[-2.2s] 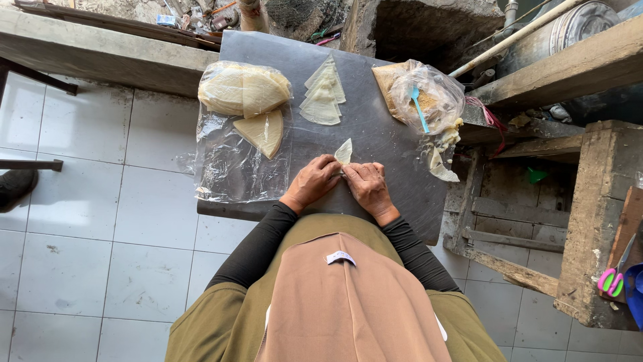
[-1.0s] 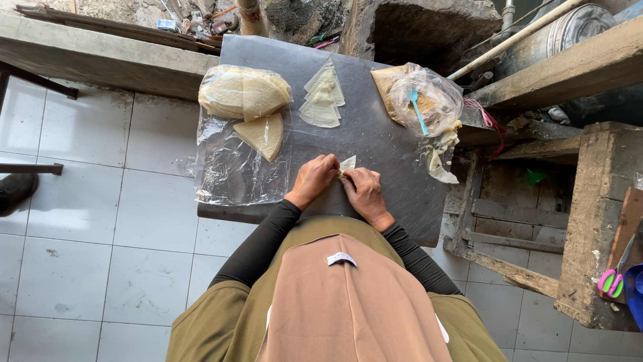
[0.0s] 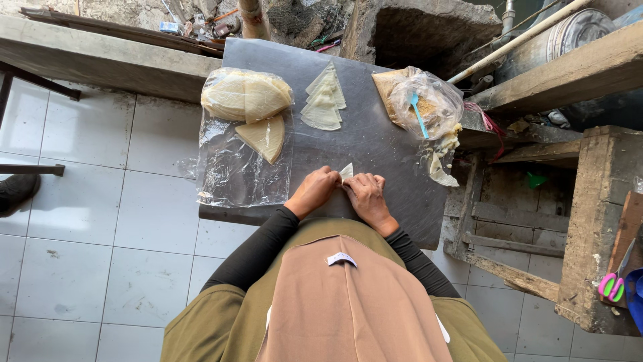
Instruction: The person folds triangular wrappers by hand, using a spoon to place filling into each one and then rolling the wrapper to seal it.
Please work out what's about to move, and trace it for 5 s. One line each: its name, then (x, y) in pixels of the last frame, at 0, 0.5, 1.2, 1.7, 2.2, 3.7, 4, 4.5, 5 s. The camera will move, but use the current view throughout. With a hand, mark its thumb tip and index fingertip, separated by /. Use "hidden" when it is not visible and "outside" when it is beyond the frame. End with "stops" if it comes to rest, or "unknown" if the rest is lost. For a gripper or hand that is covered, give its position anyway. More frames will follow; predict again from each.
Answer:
triangular pastry wrapper: (346, 175) (345, 174) (346, 173) (345, 174) (341, 167) (455, 242) hidden hidden hidden
triangular pastry wrapper: (321, 112) (321, 112) (321, 112) (321, 112) (321, 112) (321, 112) (321, 112) (324, 110) (362, 91)
left hand: (336, 184)/(337, 181) (336, 181)/(334, 178) (338, 178)/(335, 174) (336, 177)/(335, 174) (336, 162)/(336, 158) (310, 121)/(300, 119) (310, 116)/(304, 116) (319, 109)/(313, 107) (358, 75)/(356, 74)
right hand: (345, 186)/(345, 184) (343, 187)/(344, 183) (345, 181)/(345, 179) (348, 182)/(345, 177) (339, 182)/(349, 157) (455, 247)/(458, 244) (418, 265)/(415, 266) (497, 262)/(502, 260) (447, 182)/(451, 177)

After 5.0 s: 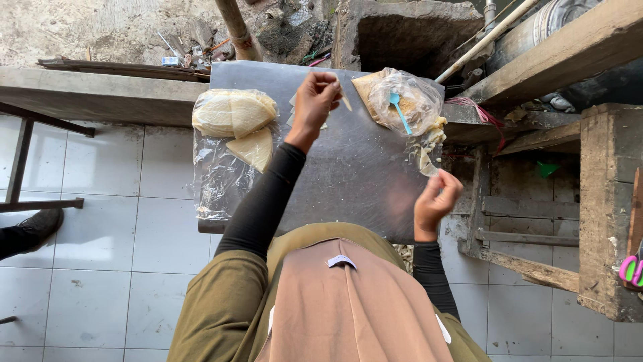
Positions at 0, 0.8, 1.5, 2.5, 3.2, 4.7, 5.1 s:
triangular pastry wrapper: (343, 98) (332, 164) stops
small blue plastic spoon: (401, 113) (399, 113) (411, 123) (344, 173) (404, 113) (345, 169) (343, 171)
left hand: (335, 83)/(333, 82) (316, 168)/(316, 165) (314, 169)/(314, 166) stops
right hand: (435, 175)/(439, 171) (410, 127)/(411, 124) (425, 143)/(423, 140) (369, 184)/(364, 176) (417, 126)/(420, 122) (367, 178)/(368, 174) (365, 180)/(363, 174)

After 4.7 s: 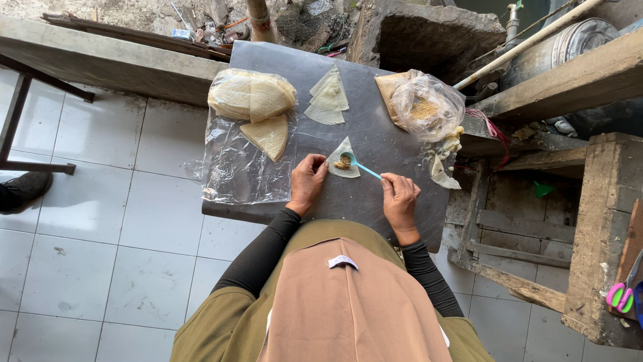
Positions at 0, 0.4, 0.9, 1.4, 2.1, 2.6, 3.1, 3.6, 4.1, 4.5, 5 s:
small blue plastic spoon: (363, 167) (361, 169) (386, 161) (423, 122) stops
left hand: (326, 162)/(324, 159) (327, 162)/(324, 159) (328, 162)/(325, 158) (330, 163)/(328, 158) (339, 167)/(337, 160) (338, 171)/(338, 165) (338, 171)/(338, 165) (336, 171)/(340, 164) (338, 171)/(340, 164) (339, 173)/(337, 169) (336, 167)/(333, 163)
right hand: (382, 179)/(383, 175) (380, 180)/(379, 175) (407, 175)/(406, 173) (438, 140)/(444, 132) (355, 178)/(358, 172) (357, 168)/(354, 166) (345, 173)/(348, 164) (347, 181)/(346, 168) (345, 177)/(346, 166) (347, 172)/(345, 167) (342, 174)/(342, 168)

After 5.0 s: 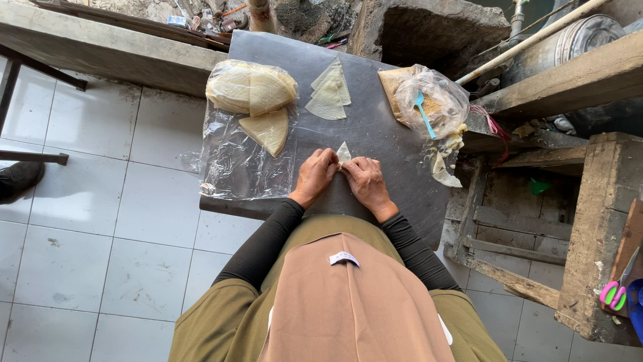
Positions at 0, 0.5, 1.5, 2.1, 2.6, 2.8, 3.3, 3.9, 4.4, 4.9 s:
triangular pastry wrapper: (344, 157) (343, 159) (341, 155) (341, 155) (338, 159) (340, 154) (343, 156) (447, 231) (422, 266) hidden
left hand: (337, 164)/(334, 160) (339, 166)/(335, 165) (336, 161)/(332, 159) (336, 161)/(332, 158) (329, 157)/(328, 148) (328, 157)/(328, 149) (331, 158)/(331, 150) (319, 114)/(311, 102) (324, 109)/(314, 104) (325, 101)/(318, 101)
right hand: (343, 171)/(343, 165) (343, 173)/(346, 164) (341, 162)/(342, 158) (346, 160)/(344, 155) (336, 173)/(347, 144) (335, 163)/(348, 135) (347, 160)/(351, 153) (446, 236)/(450, 234) (426, 264)/(424, 267) (473, 256)/(467, 254)

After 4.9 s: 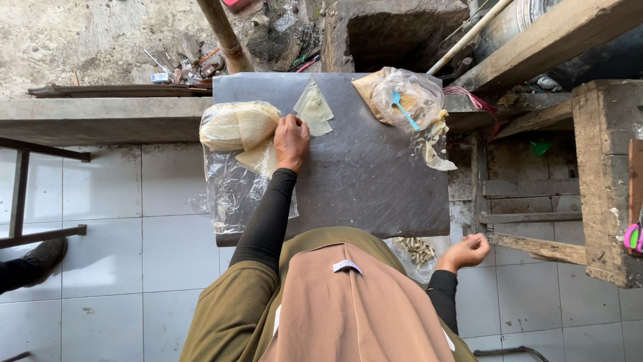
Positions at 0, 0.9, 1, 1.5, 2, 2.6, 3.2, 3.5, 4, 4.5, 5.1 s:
triangular pastry wrapper: (314, 120) (341, 163) (340, 168) (338, 171) stops
small blue plastic spoon: (404, 111) (405, 114) (407, 113) (408, 113) (408, 116) (413, 129) (352, 172) (348, 175) (399, 144) (404, 112) (403, 112)
left hand: (305, 122)/(299, 123) (331, 162)/(326, 154) (327, 169)/(323, 161) (325, 167)/(322, 170) (323, 171)/(321, 172) (320, 173)/(318, 173) (319, 174)/(317, 174) (319, 174)/(316, 173) (321, 174)/(317, 172) (319, 175)/(318, 168) (325, 179)/(325, 173)
right hand: (484, 233)/(478, 232) (410, 125)/(417, 120) (410, 124)/(416, 121) (418, 121)/(421, 119) (421, 124)/(419, 123) (431, 145)/(428, 141) (370, 179)/(369, 175) (364, 183)/(365, 179) (417, 159)/(416, 155) (412, 137)/(421, 125) (345, 185)/(346, 179)

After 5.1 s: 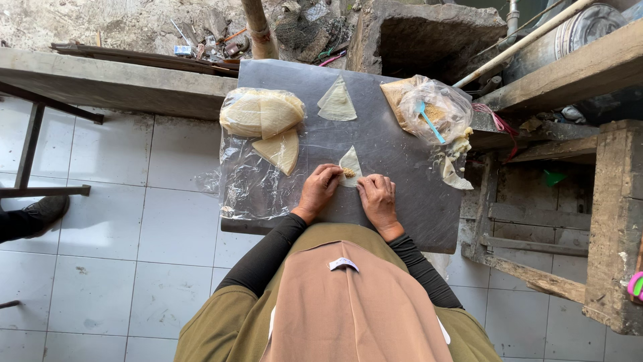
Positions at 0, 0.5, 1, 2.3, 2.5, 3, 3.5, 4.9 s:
right hand: (357, 186)/(359, 180) (358, 185)/(356, 179) (354, 176)/(356, 169) (354, 184)/(348, 175) (354, 179)/(351, 173) (352, 178)/(345, 169) (351, 180)/(350, 175) (346, 182)/(348, 176)

